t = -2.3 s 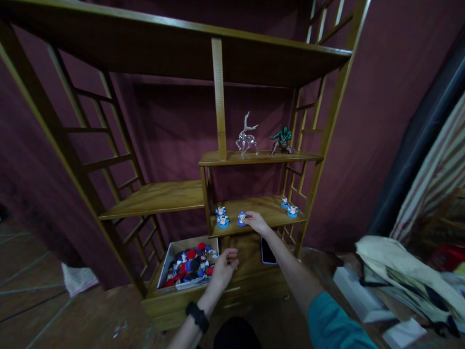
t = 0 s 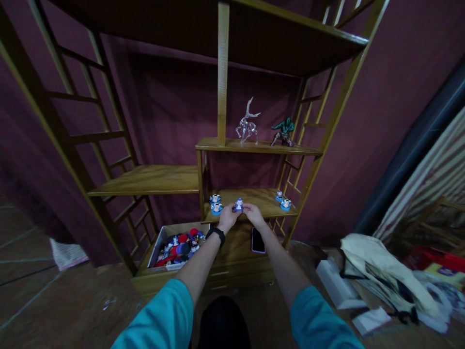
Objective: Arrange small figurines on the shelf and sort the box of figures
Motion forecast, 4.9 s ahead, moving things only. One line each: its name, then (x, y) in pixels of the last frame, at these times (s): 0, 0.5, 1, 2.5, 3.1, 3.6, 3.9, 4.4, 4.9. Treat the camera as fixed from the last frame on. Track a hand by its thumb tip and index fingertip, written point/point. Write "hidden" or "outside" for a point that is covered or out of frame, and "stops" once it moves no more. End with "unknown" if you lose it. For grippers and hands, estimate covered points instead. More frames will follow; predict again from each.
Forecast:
left hand: (241, 213)/(240, 208) (240, 212)/(239, 209) (239, 213)/(238, 210) (232, 212)/(234, 202) (231, 213)/(233, 201) (231, 214)/(232, 203) (232, 218)/(234, 206) (229, 234)/(240, 217) (230, 233)/(240, 218)

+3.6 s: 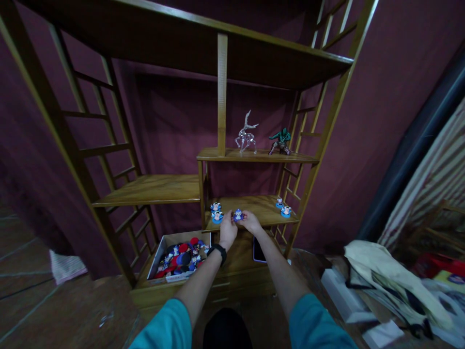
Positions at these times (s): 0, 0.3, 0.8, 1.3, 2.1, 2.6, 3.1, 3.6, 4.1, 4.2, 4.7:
left hand: (232, 222)/(233, 211) (233, 226)/(235, 214) (230, 243)/(241, 226) (231, 242)/(241, 227) (230, 243)/(241, 227) (225, 248)/(236, 227) (228, 238)/(235, 225) (229, 229)/(232, 222) (229, 225)/(230, 218) stops

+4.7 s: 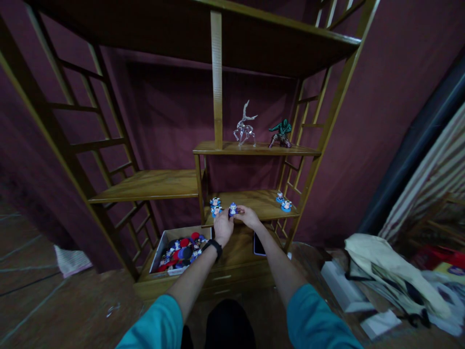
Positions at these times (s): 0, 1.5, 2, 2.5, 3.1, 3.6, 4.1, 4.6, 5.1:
left hand: (231, 217)/(230, 209) (230, 218)/(231, 210) (228, 234)/(234, 221) (224, 239)/(232, 222) (225, 238)/(233, 221) (225, 237)/(234, 221) (240, 269)/(250, 254) (246, 300)/(255, 287) (243, 304)/(251, 293)

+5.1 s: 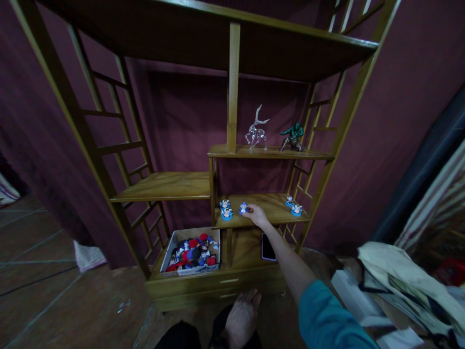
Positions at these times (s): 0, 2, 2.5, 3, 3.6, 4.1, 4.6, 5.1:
right hand: (243, 214)/(244, 210) (239, 211)/(239, 204) (239, 210)/(238, 203) (239, 211)/(240, 200) (247, 222)/(247, 213) (243, 281)/(235, 273) (224, 284)/(217, 280) (214, 270)/(208, 269)

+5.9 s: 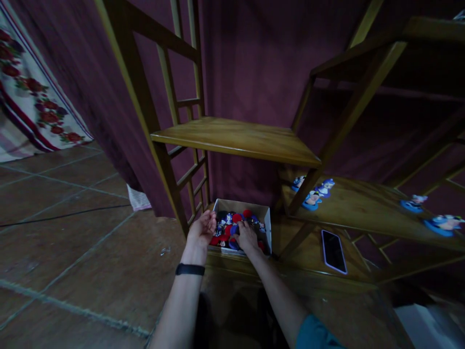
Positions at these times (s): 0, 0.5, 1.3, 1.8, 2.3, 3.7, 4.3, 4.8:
purple round figurine base: hidden (234, 231) (235, 232) (235, 232) hidden (243, 225) (242, 225) (235, 221)
left hand: (211, 217)/(210, 212) (213, 216)/(211, 212) (219, 216)/(219, 212) (226, 214)/(226, 212) (244, 222)/(243, 222) (244, 233)/(245, 220) (242, 231)/(244, 222) unknown
right hand: (236, 235)/(237, 225) (248, 239)/(244, 233) (254, 229)/(253, 225) (255, 225)/(254, 222) (247, 228)/(243, 222) (249, 228)/(244, 223) (248, 228)/(244, 222) (257, 225)/(252, 219)

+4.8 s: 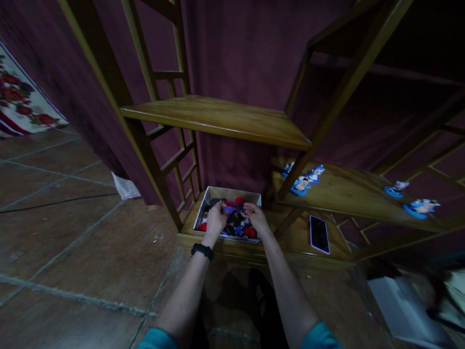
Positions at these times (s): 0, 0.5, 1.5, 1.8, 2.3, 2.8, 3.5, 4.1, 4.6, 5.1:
purple round figurine base: (225, 207) (217, 203) (217, 201) (215, 201) (216, 202) stops
right hand: (247, 211)/(243, 205) (243, 234)/(236, 236) (231, 233)/(221, 227) (229, 232)/(224, 226) (235, 229)/(230, 226) (242, 221)/(237, 218) (245, 216)/(240, 210) (248, 228)/(243, 215) (241, 227)/(242, 218) (242, 212)/(244, 209)

